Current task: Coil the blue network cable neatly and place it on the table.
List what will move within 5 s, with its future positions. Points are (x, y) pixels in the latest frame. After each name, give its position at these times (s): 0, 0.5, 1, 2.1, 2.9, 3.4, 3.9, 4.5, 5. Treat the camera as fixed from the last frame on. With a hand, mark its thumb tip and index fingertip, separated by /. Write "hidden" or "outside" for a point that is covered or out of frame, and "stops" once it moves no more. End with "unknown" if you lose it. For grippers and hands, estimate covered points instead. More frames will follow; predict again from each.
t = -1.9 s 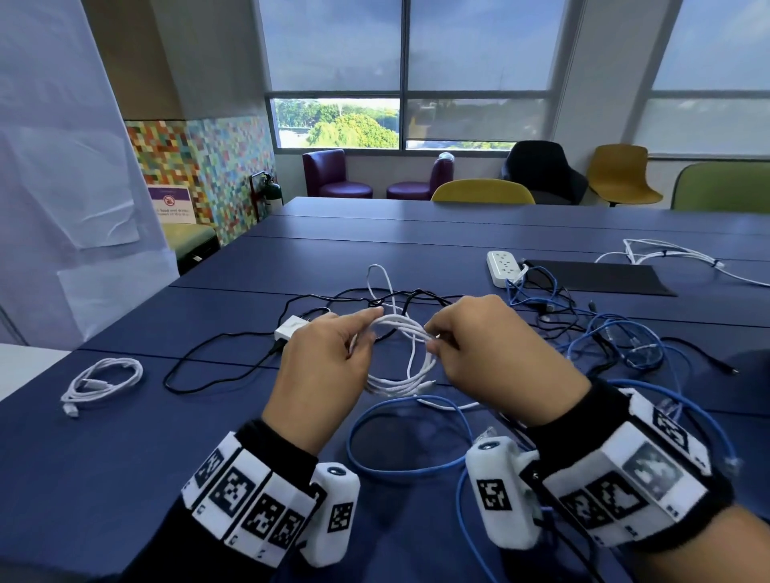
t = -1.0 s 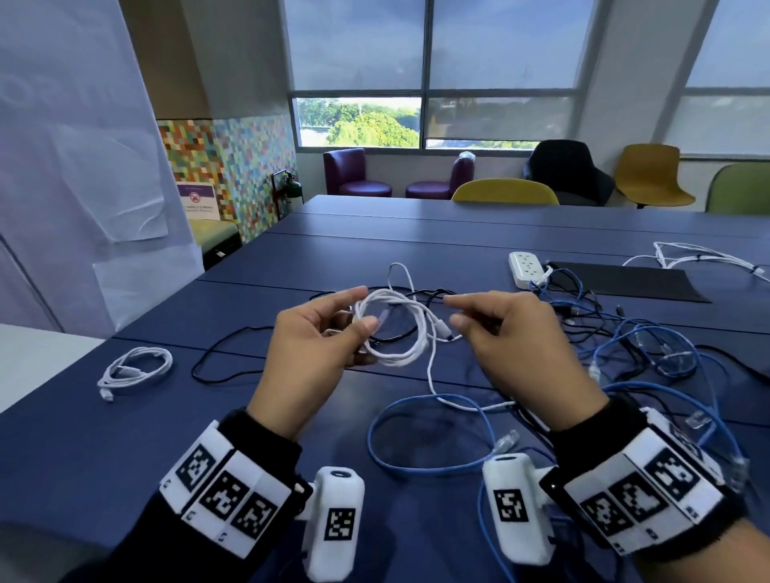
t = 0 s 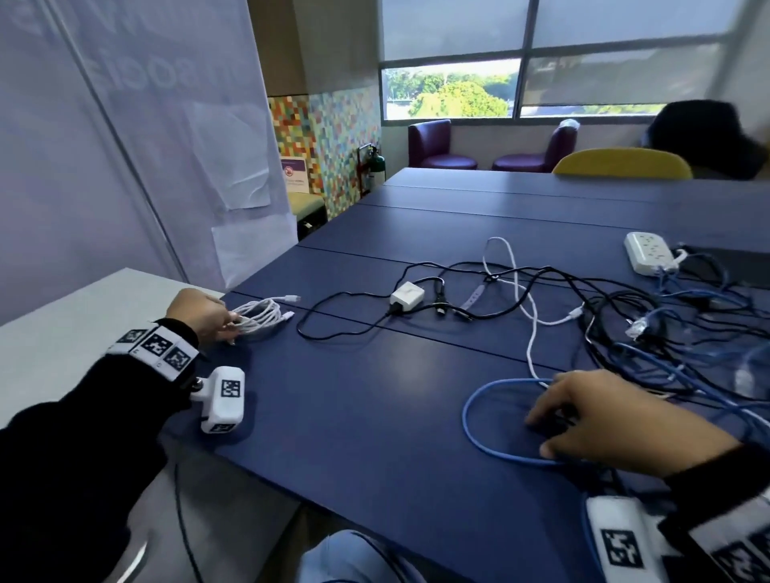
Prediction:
white data cable: (256, 315) (306, 320) stops
blue network cable: (511, 427) (505, 422) (540, 404) (482, 389) (485, 373) (527, 272) (480, 360) (513, 330) (469, 325)
left hand: (229, 322)/(232, 317) (291, 310)/(263, 297) (505, 409)/(517, 398) (562, 315)/(535, 286) (505, 333)/(520, 281) (474, 295)/(508, 300) (486, 306)/(487, 244) (511, 341)/(545, 367) (465, 272)/(509, 257)
right hand: (539, 456)/(527, 432) (545, 468)/(547, 459) (541, 365)/(544, 371) (535, 353)/(505, 364) (516, 327)/(518, 353) (614, 291)/(587, 300) (509, 400)/(493, 398) (560, 299)/(566, 327) (524, 364)/(517, 382)

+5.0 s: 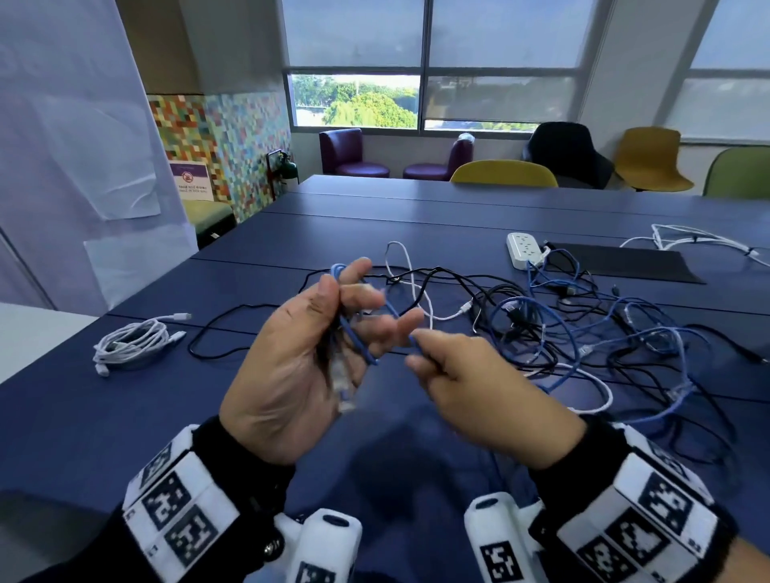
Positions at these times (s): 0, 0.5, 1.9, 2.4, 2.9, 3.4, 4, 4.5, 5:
blue network cable: (367, 327) (374, 329) (361, 328) (399, 344) (405, 344) (364, 312) (359, 313) (378, 326) (412, 360)
left hand: (333, 277)/(379, 260) (382, 319)/(397, 281) (363, 297)/(376, 263) (406, 329)/(440, 349) (393, 327)/(440, 322) (329, 272)/(375, 261) (374, 300)/(379, 264) (406, 328)/(425, 318) (422, 364)/(446, 379)
right hand: (407, 359)/(399, 376) (380, 372)/(402, 383) (387, 393)/(415, 403) (402, 325)/(414, 323) (432, 279)/(416, 280) (417, 346)/(417, 351) (407, 371)/(420, 389) (393, 377)/(408, 397) (418, 342)/(435, 375)

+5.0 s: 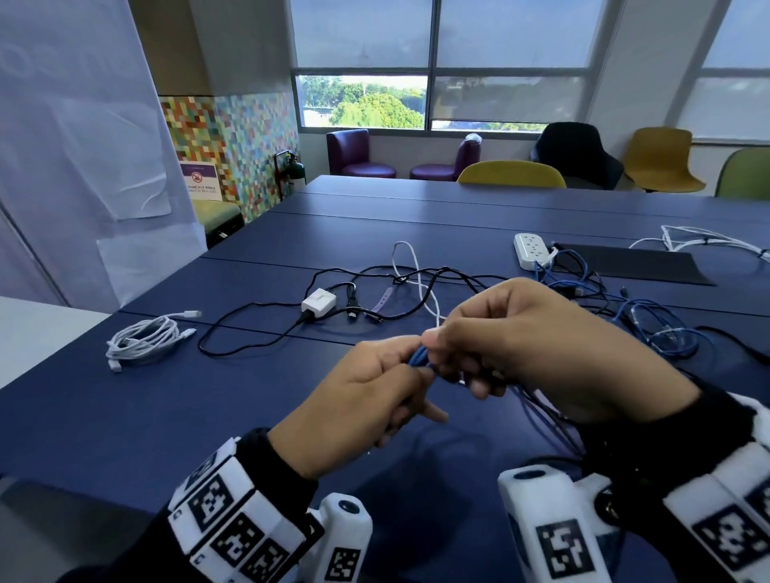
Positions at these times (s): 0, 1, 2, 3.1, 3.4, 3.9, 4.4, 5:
blue network cable: (420, 358) (410, 363) (417, 351) (417, 369) (417, 375) (424, 367) (430, 350) (414, 350)
left hand: (430, 362)/(454, 378) (386, 292)/(397, 361) (395, 312)/(398, 327) (406, 327)/(409, 344) (400, 325)/(401, 358) (423, 341)/(424, 340) (400, 324)/(424, 334) (395, 314)/(402, 328)
right hand: (427, 340)/(443, 373) (414, 329)/(400, 336) (426, 330)/(412, 339) (411, 361)/(415, 358) (407, 359)/(400, 321) (427, 306)/(421, 316) (475, 267)/(458, 287) (408, 316)/(417, 321)

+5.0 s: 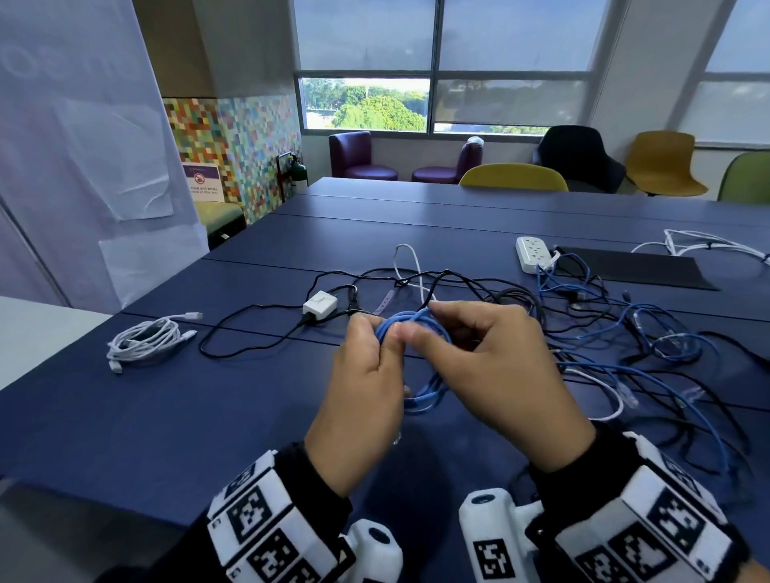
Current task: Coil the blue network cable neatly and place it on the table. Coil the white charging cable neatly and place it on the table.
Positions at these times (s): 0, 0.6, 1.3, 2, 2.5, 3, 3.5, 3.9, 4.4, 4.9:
blue network cable: (415, 355) (421, 344) (422, 331) (392, 314) (390, 324) (208, 324) (156, 342) stops
white charging cable: (422, 292) (422, 292) (422, 292) (422, 292) (422, 292) (422, 292) (403, 320) (404, 304) (440, 237) hidden
left hand: (396, 318)/(402, 332) (421, 364)/(426, 317) (399, 352)/(406, 337) (362, 326)/(371, 304) (364, 331)/(362, 312) (194, 316)/(188, 315) (149, 340)/(122, 342) (214, 310)/(178, 293) (428, 292)/(409, 250) unknown
right hand: (409, 320)/(417, 325) (435, 336)/(429, 328) (438, 321)/(433, 298) (430, 315)/(415, 309) (412, 338)/(403, 326) (442, 374)/(455, 365) (451, 382)/(456, 383) (443, 304)/(460, 319) (459, 117)/(444, 139) unknown

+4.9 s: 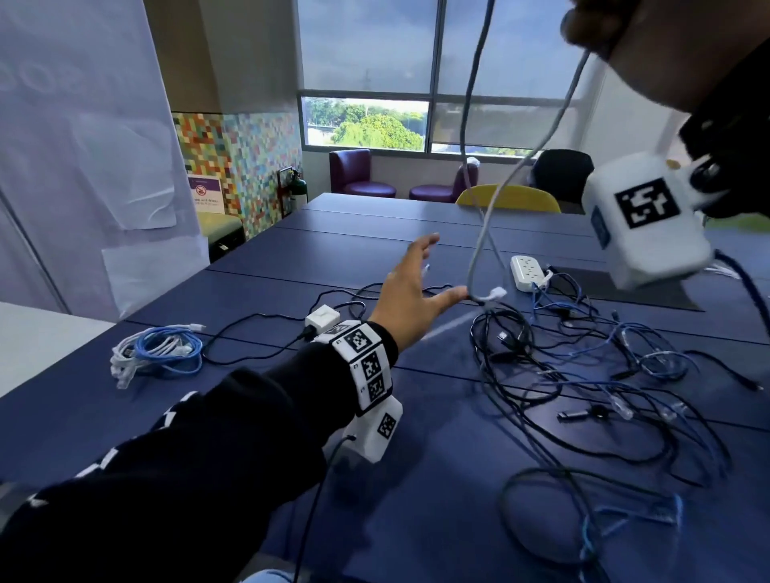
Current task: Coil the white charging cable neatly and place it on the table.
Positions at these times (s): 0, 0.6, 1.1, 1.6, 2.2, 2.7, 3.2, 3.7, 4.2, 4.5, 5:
white charging cable: hidden hidden (456, 277) (429, 284) (391, 311) (364, 365) (413, 339) (402, 319) (361, 332) (357, 347) (357, 320)

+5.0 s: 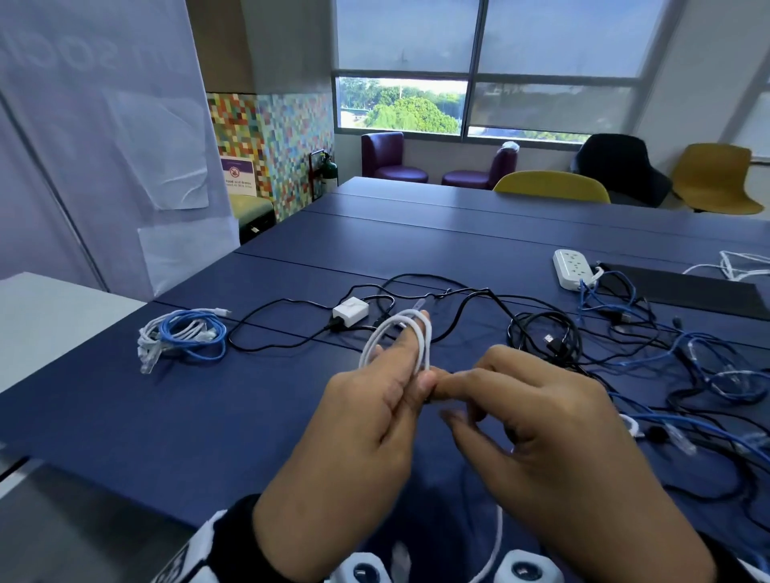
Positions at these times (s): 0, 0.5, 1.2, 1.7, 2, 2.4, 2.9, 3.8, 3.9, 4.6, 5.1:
white charging cable: (403, 346) (439, 378) (390, 362) (400, 355) (415, 358) (444, 394) (452, 428) (448, 429) (446, 428) (439, 431) (418, 408)
left hand: (439, 372)/(454, 357) (444, 378)/(465, 382) (366, 324)/(398, 311) (409, 343)/(419, 305) (444, 379)/(454, 384) (430, 390)/(426, 416) (430, 390)/(408, 429) (424, 378)/(427, 419) (419, 389)/(443, 416) (456, 388)/(468, 397) (431, 365)/(442, 382)
right hand: (447, 416)/(428, 392) (489, 350)/(471, 323) (437, 429)/(427, 384) (425, 480)/(456, 483) (442, 428)/(444, 436) (542, 373)/(513, 343) (514, 346)/(504, 339) (457, 433)/(445, 433) (457, 435)/(450, 437) (463, 439)/(470, 425) (423, 462)/(420, 429)

